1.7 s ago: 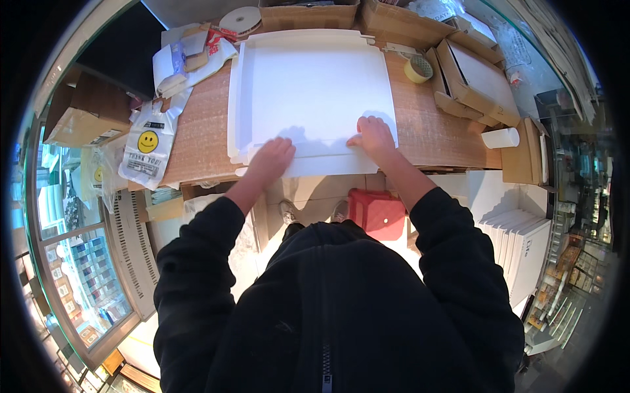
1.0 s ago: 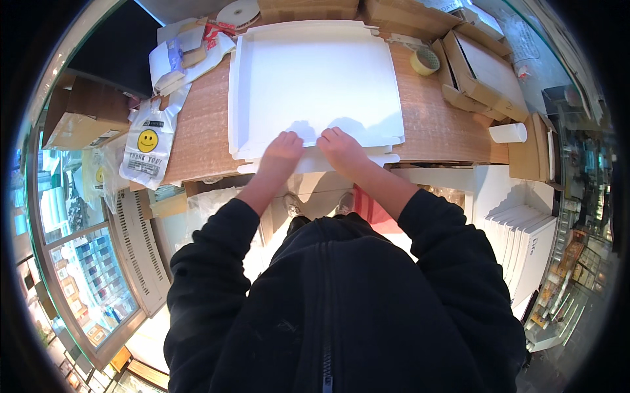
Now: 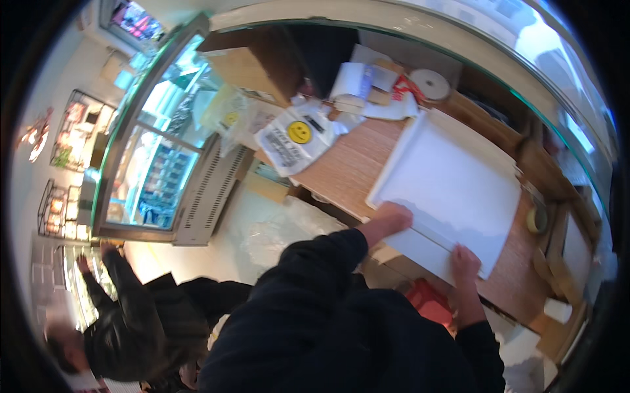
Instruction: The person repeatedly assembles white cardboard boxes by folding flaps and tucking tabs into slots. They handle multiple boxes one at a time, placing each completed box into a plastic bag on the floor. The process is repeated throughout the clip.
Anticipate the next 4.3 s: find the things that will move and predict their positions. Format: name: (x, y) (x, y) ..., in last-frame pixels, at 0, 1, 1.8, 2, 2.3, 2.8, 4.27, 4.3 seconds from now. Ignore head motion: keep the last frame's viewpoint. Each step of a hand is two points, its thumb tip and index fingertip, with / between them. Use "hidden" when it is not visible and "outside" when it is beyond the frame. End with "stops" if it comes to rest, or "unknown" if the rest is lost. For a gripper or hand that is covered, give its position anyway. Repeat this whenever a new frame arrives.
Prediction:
white cardboard box tray: (448, 187) (470, 212) (454, 198) (453, 197) (453, 197) (457, 193) stops
left hand: (413, 221)/(407, 222) (438, 258)/(445, 246) (416, 256)/(425, 245) (414, 253)/(421, 243) (413, 252)/(414, 247) (423, 237)/(421, 236) (418, 221)/(416, 215) (419, 224)/(417, 219)
right hand: (455, 246)/(457, 251) (532, 243)/(519, 231) (458, 277)/(453, 274) (453, 277)/(458, 271) (458, 276)/(459, 269) (467, 257)/(472, 253) (461, 249)/(470, 247) (458, 248)/(466, 247)

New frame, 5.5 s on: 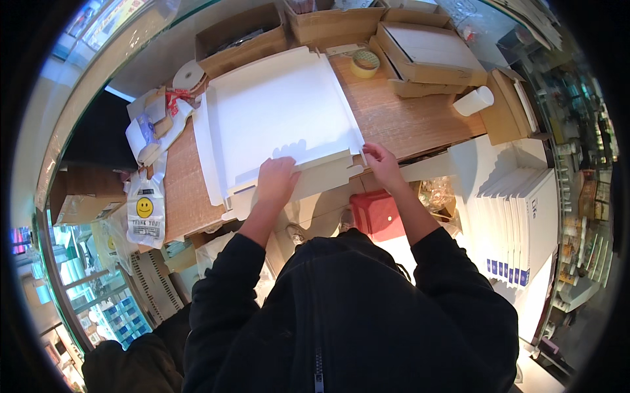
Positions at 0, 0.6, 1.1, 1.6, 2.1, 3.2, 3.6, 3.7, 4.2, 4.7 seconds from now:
white cardboard box tray: (279, 120) (265, 133) (260, 139) (254, 148) (266, 146) (278, 127) (277, 126) (276, 129) (284, 125) (287, 134)
left hand: (297, 173)/(292, 160) (271, 190)/(263, 187) (278, 193)/(279, 188) (197, 207)/(185, 193) (209, 200)/(211, 196) (260, 194)/(259, 189) (258, 198)/(254, 197) (259, 203)/(253, 201) (286, 203)/(283, 202) (295, 207)/(293, 207)
right hand: (366, 152)/(363, 143) (347, 164)/(341, 163) (349, 185)/(348, 181) (369, 179)/(369, 172) (372, 172)/(375, 166) (357, 149)/(355, 149) (349, 157)/(350, 152) (347, 164)/(350, 158) (323, 184)/(320, 179) (328, 187)/(325, 186)

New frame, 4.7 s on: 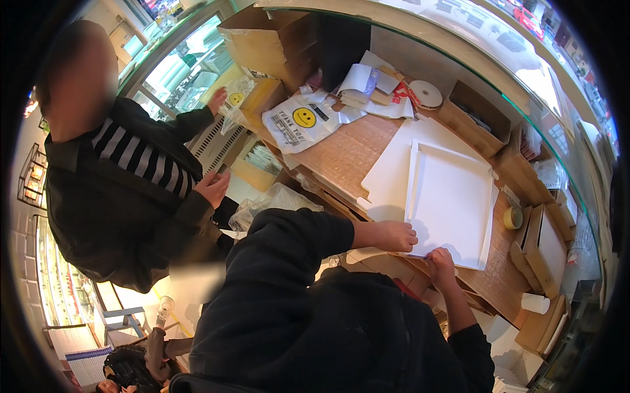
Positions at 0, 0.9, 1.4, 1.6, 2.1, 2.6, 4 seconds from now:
white cardboard box tray: (449, 206) (431, 183) (426, 184) (429, 181) (435, 185) (441, 182) (450, 190)
left hand: (402, 249)/(401, 247) (394, 226)/(397, 224) (396, 232)/(399, 232) (397, 231)/(398, 231) (410, 243)/(416, 242) (424, 246)/(431, 241) (443, 226)/(435, 207)
right hand: (428, 260)/(429, 258) (421, 255)/(421, 250) (418, 264)/(420, 253) (410, 265)/(419, 256) (438, 246)/(444, 243) (553, 224)/(555, 222) (546, 191)/(545, 178)

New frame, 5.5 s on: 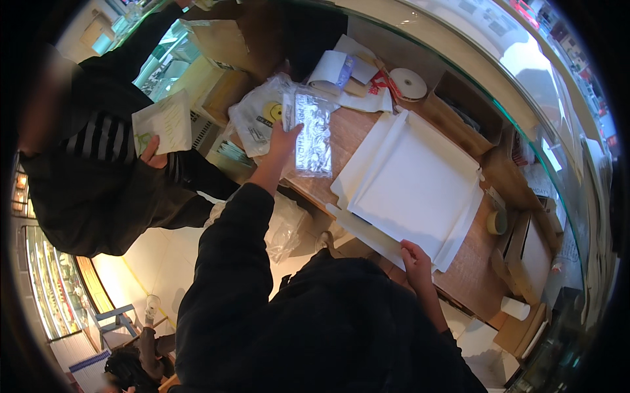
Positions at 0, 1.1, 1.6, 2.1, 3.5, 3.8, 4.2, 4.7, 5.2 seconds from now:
white cardboard box tray: (418, 189) (418, 188) (423, 190) (427, 205) (420, 199) (416, 193) (418, 196) (413, 197) (420, 186)
small slim white box: (288, 111) (317, 131) stops
clear packet with silver paper crown: (314, 135) (329, 139) stops
left hand: (293, 125)/(284, 120) (353, 177)/(356, 163) (378, 231)/(380, 228) (381, 236)/(383, 235) (377, 234)/(369, 226) (358, 200)/(351, 190) (357, 199)/(356, 195) (341, 207)/(351, 204) (348, 195)/(353, 192)
right hand: (404, 251)/(404, 243) (426, 256)/(429, 247) (410, 255)/(411, 257) (452, 265)/(448, 255) (472, 242)/(470, 238) (441, 251)/(443, 257) (442, 254)/(445, 253) (443, 266)/(440, 260) (443, 261)/(441, 257)

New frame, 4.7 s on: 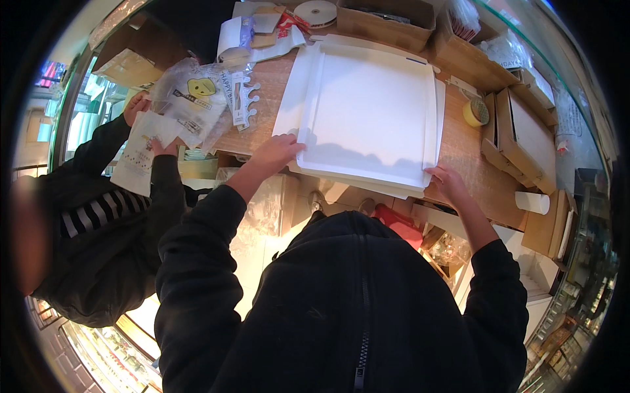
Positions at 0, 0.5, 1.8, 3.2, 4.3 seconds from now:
white cardboard box tray: (369, 116) (371, 102) (380, 109) (393, 121) (355, 102)
left hand: (294, 156)/(303, 149) (294, 142)/(299, 136) (317, 144)/(321, 139) (362, 186)/(365, 185) (340, 163)/(345, 165)
right hand: (433, 178)/(427, 171) (431, 172)/(427, 168) (419, 169)/(416, 165) (388, 190)/(389, 189) (370, 188)/(368, 176)

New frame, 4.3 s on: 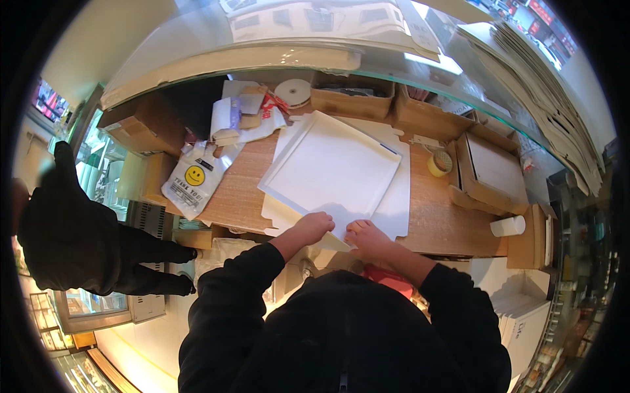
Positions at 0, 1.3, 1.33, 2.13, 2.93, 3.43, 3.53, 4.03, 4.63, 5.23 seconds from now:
white cardboard box tray: (331, 175) (334, 175) (333, 173) (347, 167) (353, 165) (347, 167) (346, 171) (346, 170) (349, 169) (357, 166)
large clear plastic bag: (226, 253) (226, 253) (226, 253) (262, 280) (265, 276) (273, 280) (275, 279) (258, 277) (264, 279) (264, 283)
left hand: (323, 231)/(327, 232) (258, 277)/(256, 271) (244, 282)/(243, 277) (275, 293)/(279, 295) (284, 300)/(288, 304) (301, 307)/(297, 303) (302, 309)/(298, 306) (276, 297)/(281, 302) (291, 297)/(293, 304) (297, 310)/(299, 311)
right hand: (351, 249)/(348, 240) (355, 238)/(362, 235) (357, 238)/(363, 235) (364, 201)/(371, 210) (371, 203)/(377, 210) (365, 204)/(373, 213) (365, 203)/(371, 209) (368, 200)/(371, 206) (369, 197)/(372, 201) (376, 194)/(379, 194)

